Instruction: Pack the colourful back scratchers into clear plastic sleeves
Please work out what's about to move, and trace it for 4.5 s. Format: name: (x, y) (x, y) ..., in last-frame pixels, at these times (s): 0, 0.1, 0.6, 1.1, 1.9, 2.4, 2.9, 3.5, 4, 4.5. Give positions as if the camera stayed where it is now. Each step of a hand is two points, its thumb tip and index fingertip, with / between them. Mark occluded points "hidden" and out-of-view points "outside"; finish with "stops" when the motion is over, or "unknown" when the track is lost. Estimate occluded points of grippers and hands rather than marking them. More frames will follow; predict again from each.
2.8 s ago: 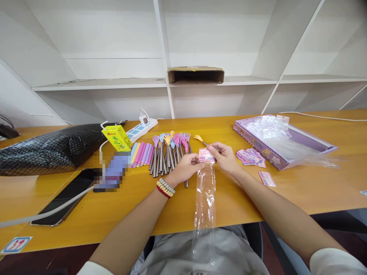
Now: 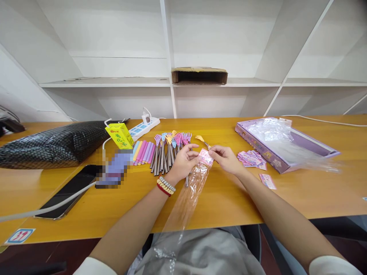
clear plastic sleeve: (187, 200) (191, 198) (194, 198) (195, 200) (195, 200) (195, 199) (195, 198) (211, 204) (212, 200) (212, 195)
pink label card: (206, 157) (207, 157) (216, 145) (243, 155) (244, 152) (244, 156) stops
left hand: (204, 159)/(198, 148) (204, 160)/(200, 148) (204, 162)/(201, 152) (201, 159)/(199, 151) (201, 160)/(201, 152) (201, 160)/(201, 153) (202, 158)/(199, 151) (202, 158)/(200, 153) (203, 157)/(200, 153) (201, 157)/(200, 157)
right hand: (209, 153)/(209, 157) (209, 153)/(210, 157) (219, 142)/(220, 146) (247, 149)/(245, 151) (248, 146)/(245, 145) (248, 147)/(246, 146) (230, 137)/(230, 140) (204, 158)/(206, 161) (205, 156)/(206, 160) (205, 156)/(205, 155)

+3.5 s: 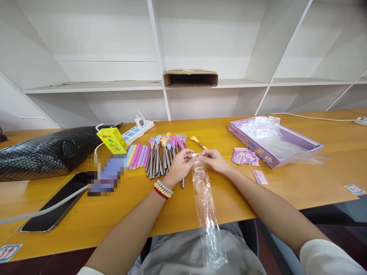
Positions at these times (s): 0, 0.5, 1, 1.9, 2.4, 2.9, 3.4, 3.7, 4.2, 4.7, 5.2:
clear plastic sleeve: (205, 202) (205, 199) (205, 194) (291, 47) (276, 107) (268, 137) stops
yellow telescopic back scratcher: (202, 145) (202, 145) (202, 145) (202, 145) (202, 145) (202, 145) (200, 145) (200, 153) (201, 158) (198, 149) (206, 147)
yellow handle grip: (212, 155) (212, 155) (212, 155) (212, 155) (212, 155) (212, 155) (206, 150) (210, 167) (206, 176) (196, 164) (195, 153)
left hand: (197, 159)/(195, 154) (198, 158)/(194, 154) (196, 158)/(195, 158) (191, 154)/(189, 151) (196, 160)/(196, 158) (198, 164)/(199, 161) (198, 169)/(200, 166) (199, 169)/(200, 167) (199, 170)/(202, 168) (204, 170)/(203, 157) (193, 158)/(196, 151)
right hand: (199, 158)/(201, 161) (199, 157)/(200, 160) (199, 156)/(199, 156) (278, 98)/(297, 78) unknown

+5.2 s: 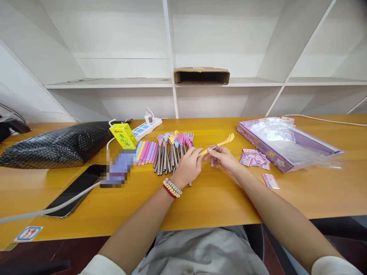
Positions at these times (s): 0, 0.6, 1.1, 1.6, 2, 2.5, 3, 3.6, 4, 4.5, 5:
yellow telescopic back scratcher: (217, 146) (213, 150) (215, 154) (213, 153) (219, 149) (217, 152) (225, 148) (238, 149) (243, 147) (248, 147) (257, 139)
yellow handle grip: (204, 152) hidden hidden hidden hidden hidden hidden (206, 161) (207, 162) (207, 162) (199, 159)
left hand: (201, 157)/(204, 150) (201, 155)/(199, 156) (206, 160)/(205, 161) (207, 159)/(203, 160) (200, 157)/(192, 161) (203, 158)/(196, 162) (203, 156)/(196, 161) (215, 164)/(211, 161) (221, 172)/(211, 162) (219, 168)/(205, 165) (212, 164)/(199, 162)
right hand: (208, 149)/(207, 153) (216, 145)/(218, 145) (208, 153)/(209, 157) (210, 148)/(208, 154) (237, 130)/(239, 141) (218, 140)/(215, 151) (241, 130)/(229, 141) (217, 142)/(204, 155) (220, 142)/(218, 163) (223, 140)/(222, 161) (235, 134)/(232, 149)

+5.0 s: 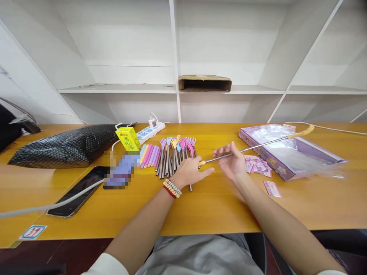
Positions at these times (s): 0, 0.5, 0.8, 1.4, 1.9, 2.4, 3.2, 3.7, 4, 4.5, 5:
yellow telescopic back scratcher: (258, 146) (274, 141) (238, 147) (246, 146) (249, 144) (224, 139) (237, 151) (235, 147) (232, 152) (196, 165) (203, 161)
yellow handle grip: (201, 163) (210, 163) (190, 156) (159, 147) (162, 149) (152, 138) (152, 150) (156, 151) (170, 156) (179, 163) (183, 162)
left hand: (214, 169)/(201, 166) (219, 173)/(210, 165) (201, 161)/(186, 163) (163, 148)/(158, 150) (162, 149)/(157, 151) (152, 143)/(151, 138) (154, 145)/(148, 148) (155, 151)/(153, 150) (166, 154)/(163, 156) (178, 160)/(174, 159) (183, 166)/(182, 164)
right hand: (237, 140)/(234, 155) (221, 147)/(222, 166) (256, 132)/(255, 149) (338, 137)/(342, 144) (345, 134)/(348, 140) (310, 132)/(317, 133) outside/(363, 152) (339, 132)/(341, 133) (304, 131)/(293, 135) (201, 162)/(202, 162) (212, 159)/(213, 158)

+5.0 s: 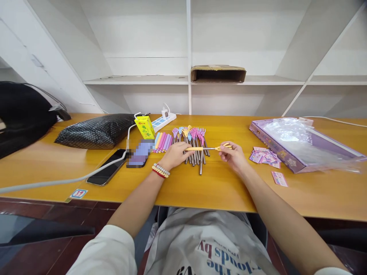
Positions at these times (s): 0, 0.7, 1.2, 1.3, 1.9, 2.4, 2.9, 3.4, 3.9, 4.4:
yellow telescopic back scratcher: (212, 148) (234, 142) (243, 146) (299, 142) (225, 152) (224, 153) (221, 153) (195, 148) (189, 146) (191, 149)
yellow handle grip: (194, 149) (212, 151) (207, 155) (186, 153) (158, 135) (163, 135) (164, 138) (163, 142) stops
left hand: (194, 152)/(192, 150) (216, 159)/(213, 156) (212, 161)/(197, 163) (196, 156)/(183, 163) (162, 138)/(156, 135) (165, 138)/(161, 138) (168, 140)/(165, 138) (180, 160)/(177, 158) (119, 179)/(114, 175) (110, 181)/(97, 173)
right hand: (221, 147)/(221, 147) (224, 131)/(229, 147) (252, 133)/(260, 146) (305, 130)/(305, 146) (222, 147)/(222, 144) (220, 148)/(219, 146) (217, 145)/(216, 147) (192, 139)/(194, 138) (189, 139)/(187, 132) (211, 140)/(211, 137)

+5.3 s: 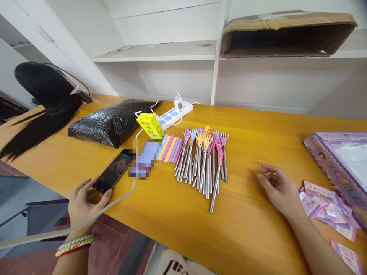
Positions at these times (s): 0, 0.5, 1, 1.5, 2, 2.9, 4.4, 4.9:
right hand: (260, 176)/(261, 167) (257, 177)/(259, 169) (251, 180)/(252, 171) (248, 183)/(248, 173) stops

